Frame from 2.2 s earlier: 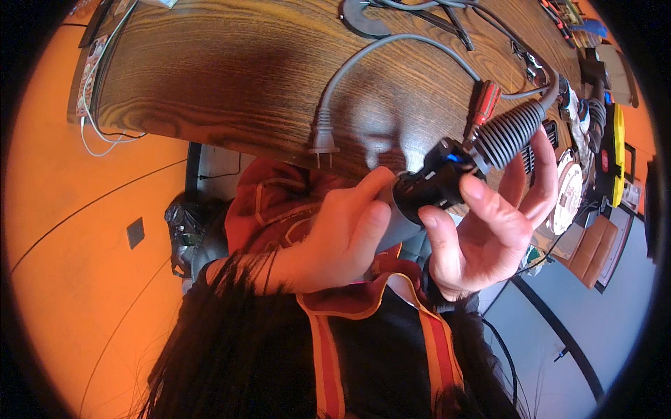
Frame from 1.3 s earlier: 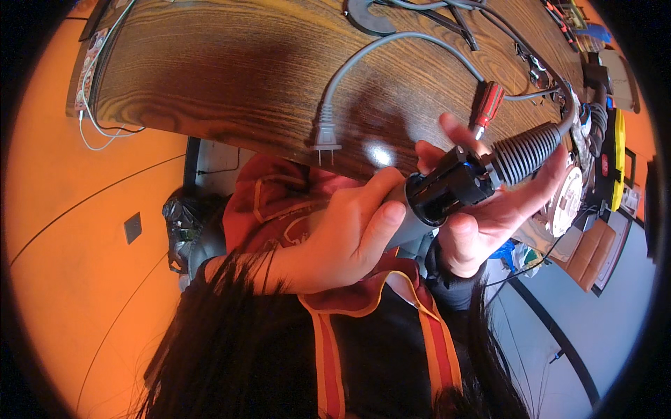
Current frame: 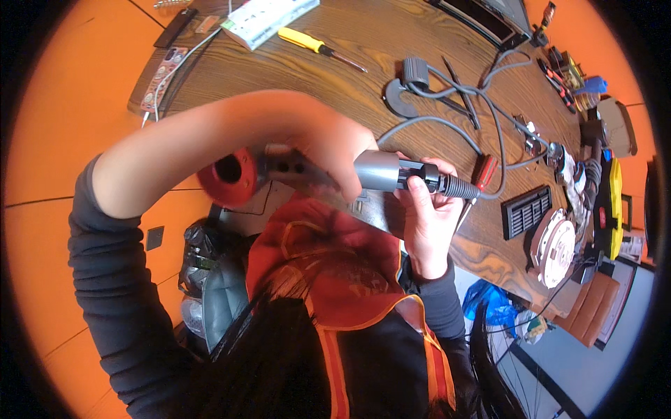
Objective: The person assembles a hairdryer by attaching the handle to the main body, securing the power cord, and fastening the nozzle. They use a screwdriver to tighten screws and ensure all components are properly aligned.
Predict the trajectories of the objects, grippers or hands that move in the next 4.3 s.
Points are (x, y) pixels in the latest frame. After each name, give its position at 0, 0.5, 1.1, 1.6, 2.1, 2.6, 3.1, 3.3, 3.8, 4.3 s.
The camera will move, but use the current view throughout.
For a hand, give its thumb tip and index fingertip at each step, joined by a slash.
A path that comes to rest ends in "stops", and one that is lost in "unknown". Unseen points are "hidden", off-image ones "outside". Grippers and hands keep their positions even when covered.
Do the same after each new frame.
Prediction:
grey and pink hair dryer with cord: (325, 170) (324, 103) (303, 92) (310, 86) (305, 90) (306, 79) (294, 76) (288, 82) (299, 81) (307, 101)
left hand: (342, 200)/(343, 185) (393, 158)/(413, 123) (358, 154)/(385, 127) (348, 140)/(350, 78) (347, 134)/(338, 63) (350, 124)/(334, 55) unknown
right hand: (412, 178)/(427, 158) (418, 148)/(430, 142) (368, 207)/(438, 151) (358, 186)/(407, 141) (343, 180)/(381, 100) (361, 140)/(390, 83) (350, 150)/(382, 93) (344, 156)/(358, 114) (352, 175)/(362, 138) (367, 191)/(357, 161)

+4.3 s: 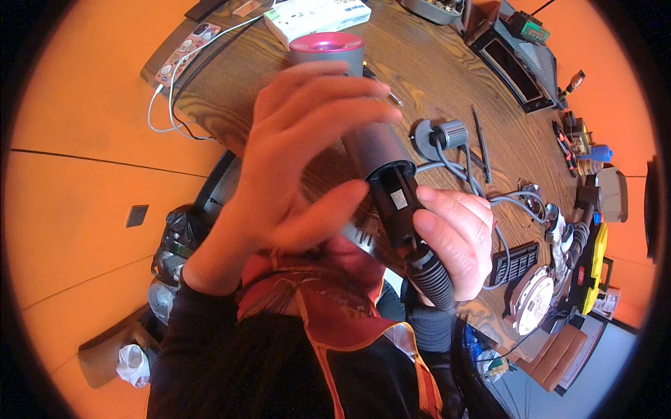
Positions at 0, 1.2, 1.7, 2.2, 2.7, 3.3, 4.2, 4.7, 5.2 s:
grey and pink hair dryer with cord: (365, 134) (382, 104) (398, 61) (391, 67) (409, 75) (400, 71) (408, 186) (417, 207) (378, 198)
left hand: (342, 166)/(331, 126) (398, 119)/(379, 72) (387, 7)/(393, 3) (385, 17)/(405, 24) (395, 24)/(406, 36) (433, 103)/(400, 48) (417, 211)/(438, 167) (425, 224)/(449, 188) (397, 212)/(404, 200)
right hand: (401, 238)/(408, 213) (373, 226)/(490, 166) (465, 39)/(479, 4) (380, 82)/(428, 48) (399, 90)/(462, 49) (454, 22)/outside (394, 328)/(478, 224) (416, 302)/(435, 275) (384, 299)/(411, 301)

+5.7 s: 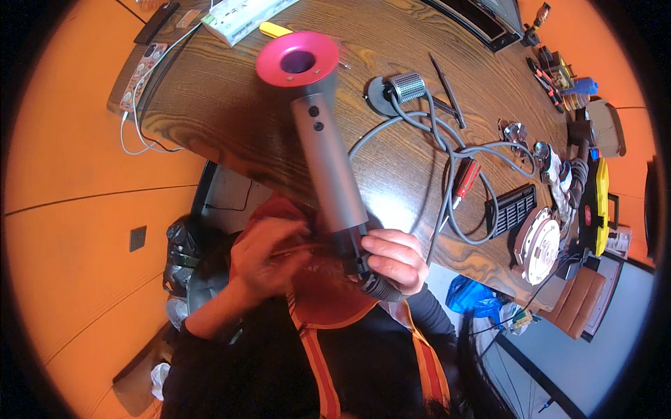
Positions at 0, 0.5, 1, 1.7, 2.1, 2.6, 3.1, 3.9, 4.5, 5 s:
grey and pink hair dryer with cord: (323, 152) (318, 152) (286, 120) (298, 3) (312, 9) (319, 15) (317, 13) (315, 14) (325, 11) (316, 7)
perforated cylindrical filter cover: (407, 87) (407, 87) (407, 87) (406, 85) (408, 88) (408, 88) (441, 88) (440, 78) stops
left hand: (310, 257)/(307, 217) (364, 223)/(401, 207) (359, 184)/(372, 180) (358, 56)/(364, 61) (365, 73)/(372, 74) (364, 71)/(368, 74) (365, 69)/(369, 72) (371, 71)/(375, 73) (368, 67)/(373, 72) (363, 58)/(365, 64)
right hand: (359, 264)/(365, 260) (364, 265)/(361, 258) (364, 240)/(380, 212) (396, 114)/(418, 74) (400, 113)/(412, 84) (400, 111)/(415, 83) (435, 105)/(454, 88) (389, 97)/(392, 89) (393, 103)/(394, 91) (389, 98)/(391, 89)

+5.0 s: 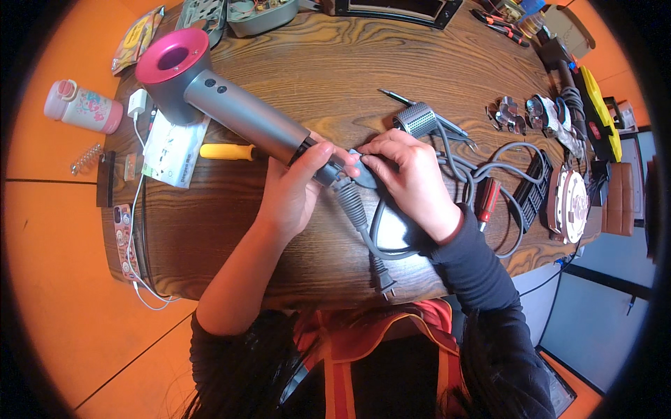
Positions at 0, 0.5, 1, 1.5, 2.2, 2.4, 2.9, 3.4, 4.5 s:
grey and pink hair dryer with cord: (239, 112) (245, 115) (243, 123) (245, 123) (247, 117) (246, 117) (248, 120) (236, 112) (210, 111)
left hand: (323, 144)/(328, 147) (330, 150)/(337, 146) (345, 171)/(348, 155) (348, 177)/(350, 163) (347, 166)/(346, 155) (348, 167)/(346, 156) (350, 170)/(349, 159) (328, 156)/(334, 154) (292, 139)/(289, 134)
right hand: (370, 160)/(366, 148) (374, 181)/(379, 169) (371, 190)/(370, 174) (372, 191)/(373, 176) (369, 190)/(369, 176) (367, 189)/(365, 175) (367, 195)/(372, 173) (466, 165)/(460, 147) (465, 211)/(465, 184)

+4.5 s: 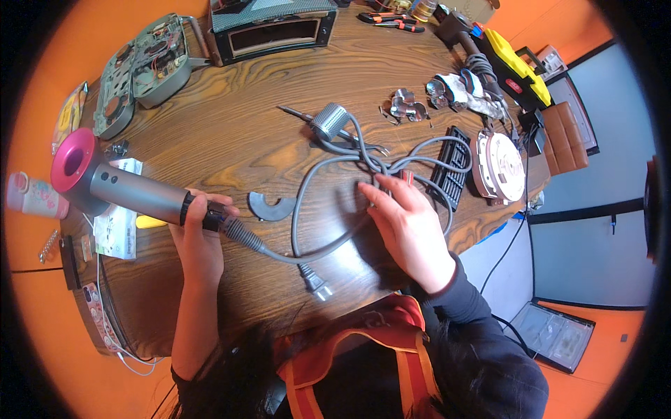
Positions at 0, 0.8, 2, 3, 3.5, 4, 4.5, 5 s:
grey and pink hair dryer with cord: (131, 191) (131, 192) (183, 257) (145, 227) (174, 203) (177, 203) (142, 204) (140, 197)
yellow-handled screwdriver: (152, 222) (152, 222) (161, 220) (333, 226) (351, 225) (377, 195) (296, 171) (284, 191)
left hand: (199, 197)/(199, 193) (198, 195)/(201, 189) (289, 238)/(266, 227) (221, 199)/(222, 191) (261, 214)/(259, 206) (258, 212)/(255, 207) (220, 202)/(224, 197) (218, 189)/(220, 186)
right hand: (379, 212)/(368, 188) (400, 194)/(409, 161) (178, 221)/(169, 205) (378, 222)/(497, 146) (373, 248)/(479, 199) (383, 201)/(490, 155) (300, 178)/(301, 156) (359, 109)/(360, 102)

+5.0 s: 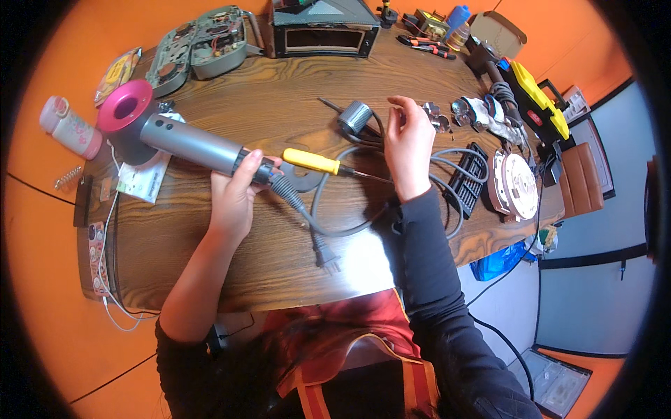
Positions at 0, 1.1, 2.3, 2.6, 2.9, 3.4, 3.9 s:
grey and pink hair dryer with cord: (180, 140) (190, 130) (200, 137) (199, 143) (201, 142) (204, 142) (212, 139)
slim dark precision screwdriver: hidden (384, 59) (357, 137) (362, 148) stops
left hand: (254, 152)/(255, 152) (269, 143)/(273, 147) (279, 163)/(280, 161) (282, 167)/(284, 163) (283, 168)/(286, 166) (286, 169)/(286, 165) (296, 175)/(296, 172)
right hand: (389, 110)/(391, 105) (369, 31)/(373, 25) (327, 159)/(436, 89) (333, 161)/(438, 106) (327, 164)/(428, 108) (321, 177)/(406, 107) (332, 172)/(403, 101)

